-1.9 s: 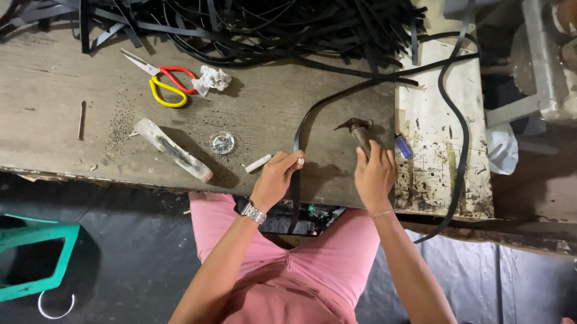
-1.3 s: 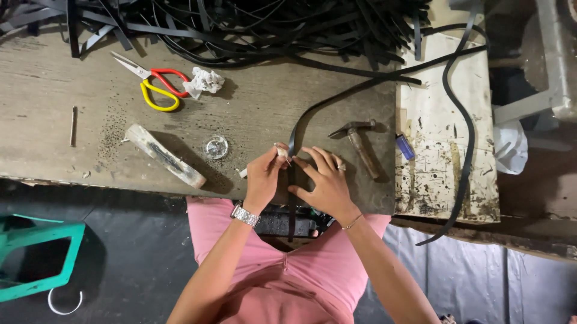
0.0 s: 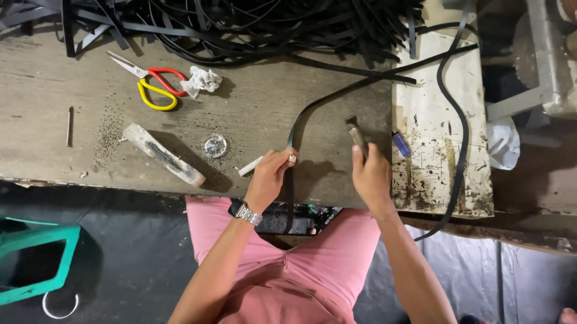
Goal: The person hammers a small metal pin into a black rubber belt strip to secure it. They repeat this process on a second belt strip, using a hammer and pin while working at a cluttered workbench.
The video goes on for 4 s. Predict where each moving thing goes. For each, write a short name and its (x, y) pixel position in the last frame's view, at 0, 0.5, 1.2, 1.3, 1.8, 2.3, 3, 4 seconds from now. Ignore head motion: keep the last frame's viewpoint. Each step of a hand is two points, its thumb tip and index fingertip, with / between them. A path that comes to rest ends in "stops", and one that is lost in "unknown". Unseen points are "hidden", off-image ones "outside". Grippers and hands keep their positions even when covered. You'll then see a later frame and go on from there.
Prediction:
wooden-handled hammer: (357, 138) (316, 159) (348, 140) (352, 141) (352, 141) (352, 141) (352, 141) (317, 162)
metal punch pin with white wrapping: (292, 158) (292, 160) (291, 159) (292, 159) (275, 150) (280, 151) (283, 152) (291, 161)
left hand: (288, 162)/(296, 155) (288, 161)/(296, 162) (287, 163)/(293, 156) (289, 163)/(294, 157) (275, 151)/(280, 147) (281, 154)/(284, 148) (281, 154)/(287, 149) (288, 161)/(296, 157)
right hand: (353, 148)/(363, 146) (319, 175)/(326, 163) (346, 152)/(354, 140) (318, 159)/(323, 142) (284, 184)/(290, 155) (284, 186)/(290, 157) (284, 186)/(290, 157) (319, 175)/(326, 174)

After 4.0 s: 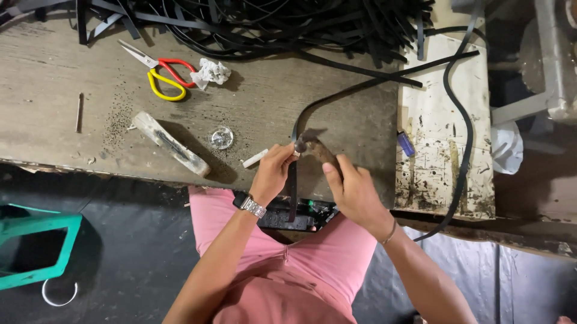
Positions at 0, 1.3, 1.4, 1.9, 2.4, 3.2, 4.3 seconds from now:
wooden-handled hammer: (323, 155) (364, 139) stops
metal punch pin with white wrapping: (297, 154) (279, 145) (283, 143) (282, 125) (283, 129) stops
black rubber belt strip: (328, 98) (327, 99) (328, 97) (332, 92) (349, 83) (292, 98) outside
left hand: (293, 155)/(301, 151) (280, 146)/(285, 139) (287, 144)/(287, 136) (280, 131)/(282, 122) (340, 139)/(343, 145) (290, 78)/(297, 83) outside
right hand: (325, 168)/(331, 169) (288, 176)/(295, 152) (287, 175)/(299, 145) (304, 168)/(307, 163) (345, 160)/(338, 152) (391, 186)/(383, 174) outside

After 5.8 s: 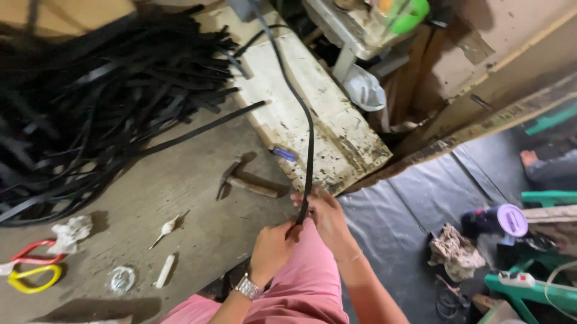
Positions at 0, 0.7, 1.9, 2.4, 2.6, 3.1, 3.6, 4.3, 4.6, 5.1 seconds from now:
metal punch pin with white wrapping: (169, 228) (169, 228) hidden hidden hidden (177, 228) (174, 230) (173, 230) (171, 239) (184, 243)
black rubber belt strip: (302, 103) (167, 144) (177, 175) (173, 175) (174, 173) (174, 173) (172, 175) stops
left hand: (298, 230)/(297, 233) (216, 247)/(219, 262) (175, 220)/(180, 216) (175, 222)/(181, 219) (179, 221)/(185, 216) (181, 229)/(172, 220) (177, 231)/(170, 219) (171, 235)/(169, 220) (166, 245)/(171, 230) (176, 249)/(182, 235)
right hand: (305, 199)/(299, 194) (174, 175)/(161, 160) (216, 246)/(198, 219) (215, 252)/(199, 220) (214, 251)/(202, 219) (214, 257)/(197, 218) (207, 248)/(196, 219) (204, 239)/(200, 217) (228, 228)/(224, 221) (248, 214)/(252, 214)

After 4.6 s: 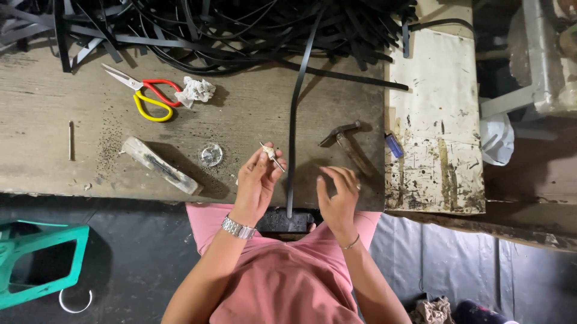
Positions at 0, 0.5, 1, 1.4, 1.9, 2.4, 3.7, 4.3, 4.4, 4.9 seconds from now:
metal punch pin with white wrapping: (270, 154) (273, 164) (283, 169) (285, 170) (286, 173) (287, 173) (282, 192) (273, 197) (272, 197) (276, 185)
thin metal needle: hidden hidden (313, 176) (305, 181) (306, 184) (306, 186) (304, 204) (302, 200) (308, 200) hidden
left hand: (264, 156)/(271, 146) (264, 164)/(272, 156) (276, 170)/(284, 163) (278, 173)/(286, 165) (280, 175)/(286, 167) (280, 175)/(287, 168) (280, 193)/(283, 187) (272, 194)/(270, 196) (272, 193)/(268, 197) (284, 185)/(278, 181)
right hand: (320, 178)/(321, 170) (327, 176)/(330, 178) (312, 180)/(311, 170) (313, 184)/(313, 181) (310, 185)/(311, 183) (311, 188)/(311, 187) (312, 207)/(312, 204) (323, 203)/(319, 200) (331, 200)/(328, 196) (337, 167)/(335, 161)

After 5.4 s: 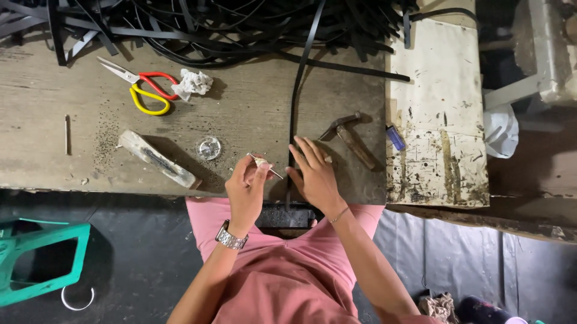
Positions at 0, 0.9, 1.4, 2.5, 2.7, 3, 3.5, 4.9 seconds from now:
wooden-handled hammer: (350, 140) (350, 140) (350, 140) (349, 138) (354, 139) (326, 161) (315, 165) (350, 133)
metal punch pin with white wrapping: (262, 164) (277, 151) (278, 151) (288, 160) (288, 160) (291, 161) (291, 164) (280, 146)
left hand: (264, 165)/(260, 159) (278, 152)/(275, 145) (278, 153)/(276, 145) (292, 164)/(293, 155) (292, 164)/(293, 156) (291, 165)/(292, 157) (292, 166)/(293, 160) (281, 151)/(279, 139)
right hand: (286, 165)/(289, 147) (281, 181)/(285, 149) (282, 181)/(286, 150) (350, 152)/(358, 139) (347, 149)/(355, 143) (319, 180)/(329, 167) (312, 181)/(320, 173) (285, 179)/(288, 152)

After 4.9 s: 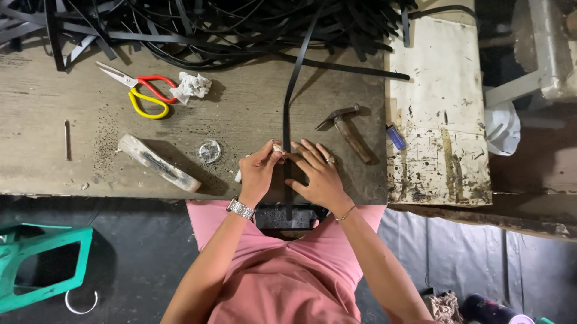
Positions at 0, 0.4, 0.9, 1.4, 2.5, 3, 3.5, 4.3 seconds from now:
metal punch pin with white wrapping: (278, 148) (281, 150) (287, 155) (290, 157) (289, 159) (270, 146) (277, 148) (287, 157)
left hand: (279, 152)/(277, 140) (282, 154)/(278, 141) (288, 159)/(286, 147) (287, 161)/(290, 153) (286, 161)/(290, 152) (272, 147)/(262, 135) (279, 153)/(271, 139) (284, 160)/(287, 149)
right hand: (283, 180)/(286, 154) (283, 180)/(287, 154) (282, 181)/(289, 155) (349, 144)/(355, 145) (341, 140)/(351, 131) (283, 179)/(283, 150) (282, 182)/(284, 153) (345, 142)/(354, 131)

